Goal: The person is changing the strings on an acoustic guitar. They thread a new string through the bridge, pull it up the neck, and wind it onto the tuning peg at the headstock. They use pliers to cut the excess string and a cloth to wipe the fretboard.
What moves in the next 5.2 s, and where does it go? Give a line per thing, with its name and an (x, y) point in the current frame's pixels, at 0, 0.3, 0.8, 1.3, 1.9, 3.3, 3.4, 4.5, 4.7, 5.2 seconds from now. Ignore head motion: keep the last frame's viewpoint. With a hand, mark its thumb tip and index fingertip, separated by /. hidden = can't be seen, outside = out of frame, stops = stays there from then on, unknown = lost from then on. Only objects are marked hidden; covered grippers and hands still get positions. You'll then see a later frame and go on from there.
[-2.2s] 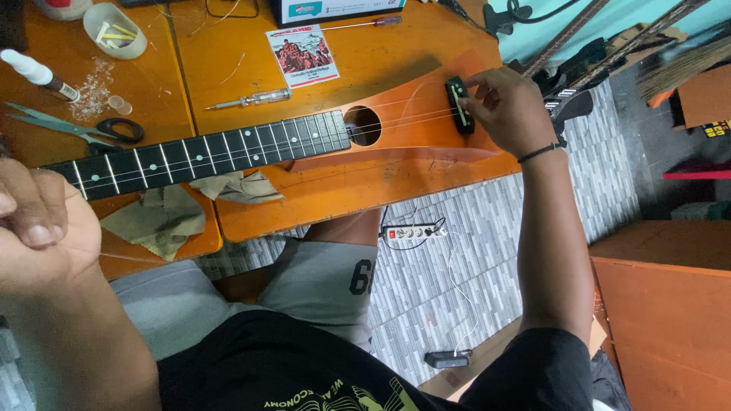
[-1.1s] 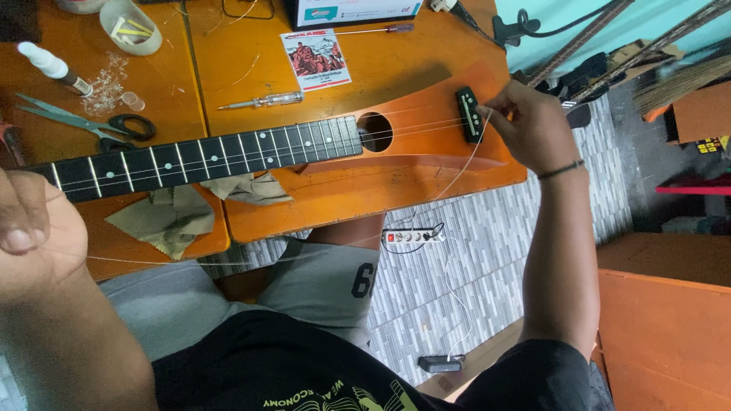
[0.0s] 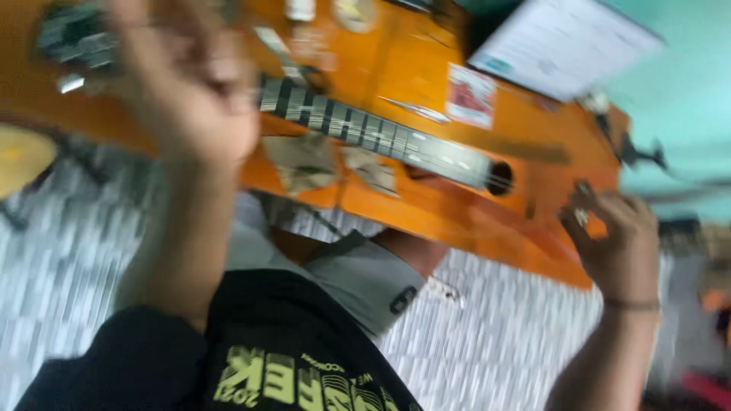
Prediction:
thin guitar string: (329, 188) (269, 155) (122, 76) (140, 61) (185, 73) (66, 45) (61, 44) (103, 72) (119, 92) (163, 126)
left hand: (127, 23)/(201, 33) (13, 25)/outside (23, 45)/(97, 9) (32, 112)/(88, 110) (83, 107)/(54, 71) (2, 53)/(61, 71) (6, 55)/(56, 67) (37, 125)/(88, 117) (76, 131)/(104, 120) (84, 137)/(70, 115)
right hand: (567, 206)/(572, 211) (477, 181)/(483, 178) (194, 110)/(213, 105) (145, 59)/(148, 59) (192, 71)/(196, 68) (102, 45)/(104, 40) (94, 43)/(98, 39) (112, 72)/(109, 73) (133, 95)/(131, 96) (169, 121)/(172, 130)

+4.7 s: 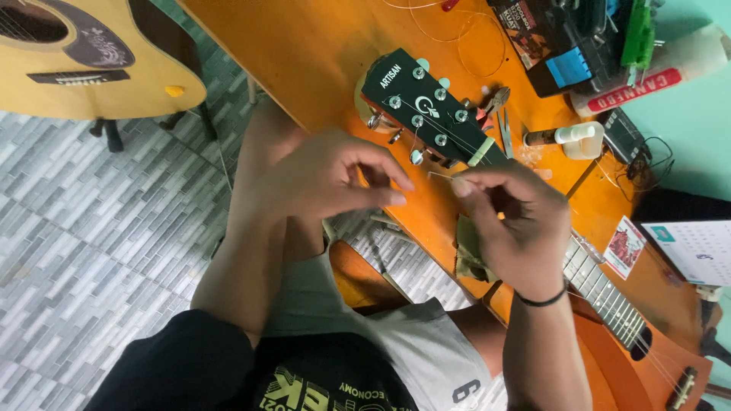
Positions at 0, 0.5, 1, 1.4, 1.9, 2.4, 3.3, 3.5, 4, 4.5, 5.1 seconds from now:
thin guitar string: (445, 176) (460, 218) (479, 216) (467, 212) (461, 219) (468, 218) (469, 223) (470, 222) (471, 218) (481, 214) (448, 209)
black-handled scissors: (506, 135) (506, 135) (506, 135) (506, 135) (506, 135) (506, 135) (506, 135) (506, 135) (506, 135) (506, 135) (512, 151)
left hand: (404, 200)/(413, 190) (436, 225)/(446, 208) (475, 221)/(488, 210) (467, 226)/(478, 202) (457, 239)/(461, 216) (468, 233)/(474, 213) (465, 231)/(470, 214) (464, 230)/(469, 215) (466, 228)/(466, 219) (454, 206)/(455, 206) (442, 196)/(435, 200)
right hand: (459, 185)/(457, 186) (471, 218)/(466, 224) (479, 220)/(472, 223) (472, 215)/(468, 220) (461, 221)/(459, 229) (471, 217)/(467, 221) (470, 222)/(469, 225) (468, 221)/(469, 224) (477, 222)/(476, 225) (520, 201)/(513, 202) (545, 181)/(524, 177)

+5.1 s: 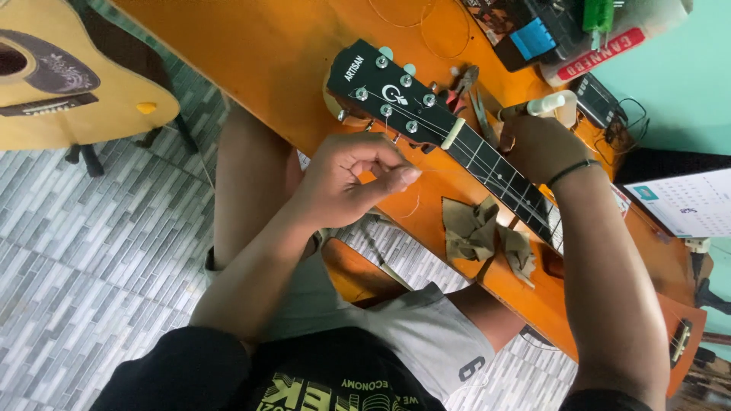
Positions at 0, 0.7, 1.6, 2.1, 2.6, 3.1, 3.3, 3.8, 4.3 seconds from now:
thin guitar string: (418, 188) (437, 180) (509, 234) (503, 232) (495, 240) (498, 249) (503, 251) (542, 225) (547, 205)
black-handled scissors: (485, 126) (598, 155) (474, 296) (459, 275) (460, 279) (462, 283) (470, 277) (492, 248) (498, 238)
left hand: (410, 176)/(406, 181) (419, 190)/(429, 173) (489, 246)/(466, 225) (483, 244)/(454, 208) (478, 254)/(449, 209) (477, 258)/(449, 216) (481, 260)/(454, 220) (518, 240)/(486, 200) (524, 224)/(495, 187)
right hand: (520, 152)/(500, 150) (578, 169)/(581, 137) (454, 344)/(452, 307) (427, 312)/(431, 284) (418, 312)/(430, 294) (419, 300)/(434, 287) (425, 293)/(443, 271) (447, 271)/(466, 258) (461, 267)/(466, 252)

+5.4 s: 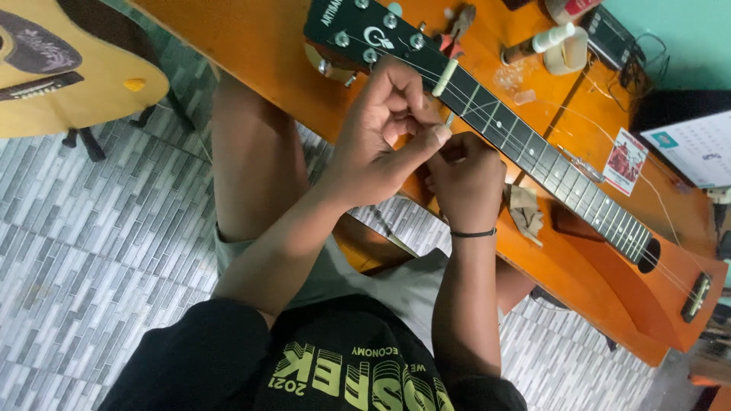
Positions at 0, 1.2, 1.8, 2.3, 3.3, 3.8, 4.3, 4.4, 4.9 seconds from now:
thin guitar string: (548, 105) (412, 120) (408, 103) (411, 114) (431, 121) (425, 160) (421, 132) (422, 117) (417, 74)
black-handled scissors: (448, 123) (466, 60) stops
left hand: (445, 134)/(417, 111) (402, 126)/(368, 99) (404, 113)/(394, 82) (406, 110)/(401, 99) (414, 118)/(417, 116) (408, 150)/(399, 157) (412, 140)/(414, 138) (412, 131)/(414, 118) (395, 82)/(388, 69)
right hand: (430, 141)/(438, 154) (432, 129)/(428, 119) (419, 105)/(420, 111) (427, 111)/(423, 112) (446, 128)/(440, 132) (445, 159)/(437, 162) (443, 132)/(429, 127) (444, 117)/(430, 121) (432, 70)/(431, 80)

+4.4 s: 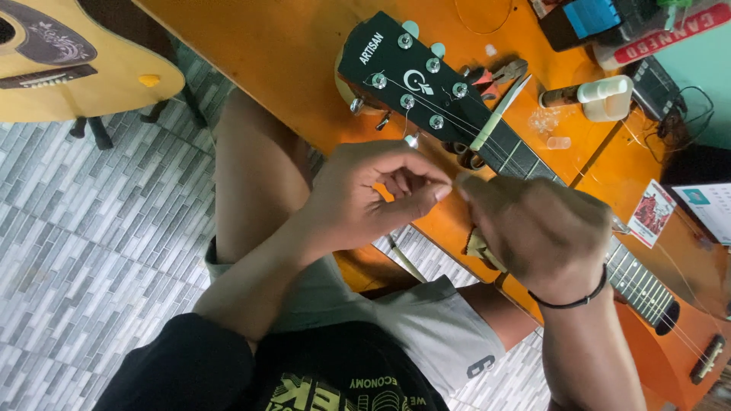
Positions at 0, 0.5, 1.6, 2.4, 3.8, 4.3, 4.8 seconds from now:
thin guitar string: (455, 183) (450, 124) (453, 154) (452, 120) (440, 123) (439, 125) (448, 121)
left hand: (442, 197)/(446, 183) (426, 132)/(421, 120) (440, 163)/(442, 147) (435, 134)/(425, 111) (419, 122)/(418, 111) (424, 122)/(420, 112) (429, 128)/(422, 111)
right hand: (480, 188)/(461, 184) (467, 122)/(464, 133) (470, 157)/(464, 145) (483, 121)/(467, 132) (455, 132)/(462, 126) (459, 137)/(456, 121) (460, 130)/(465, 117)

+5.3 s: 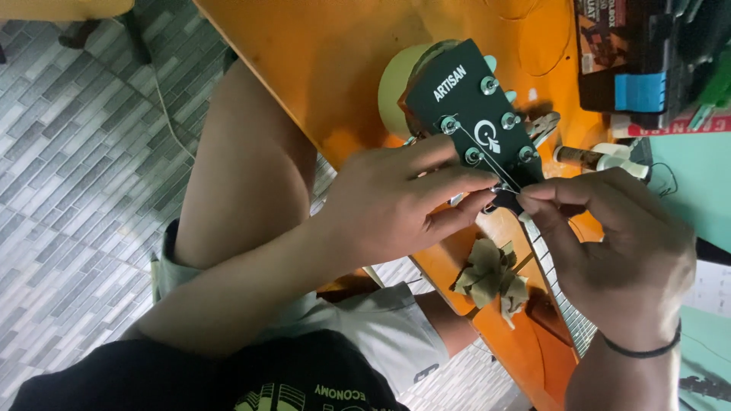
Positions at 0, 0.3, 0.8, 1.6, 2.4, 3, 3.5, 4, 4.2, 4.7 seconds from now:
thin guitar string: (509, 191) (507, 197) (506, 200) (506, 191) (505, 189) (521, 203) (513, 195) (513, 211) (532, 240) (534, 277)
left hand: (487, 197)/(486, 180) (489, 196)/(484, 184) (488, 201)/(486, 184) (487, 197)/(487, 182) (481, 190)/(474, 182) (472, 186)/(483, 188) (452, 167)/(457, 187) (444, 175)/(420, 179) (444, 186)/(425, 184) (361, 142)/(355, 134)
right hand: (530, 193)/(538, 191) (533, 207)/(529, 209) (520, 210)/(528, 204) (523, 198)/(524, 200) (520, 198)/(532, 195) (538, 203)/(548, 204) (531, 213)/(544, 211) (553, 268)/(563, 266) (572, 296)/(581, 299) (612, 361)/(615, 360)

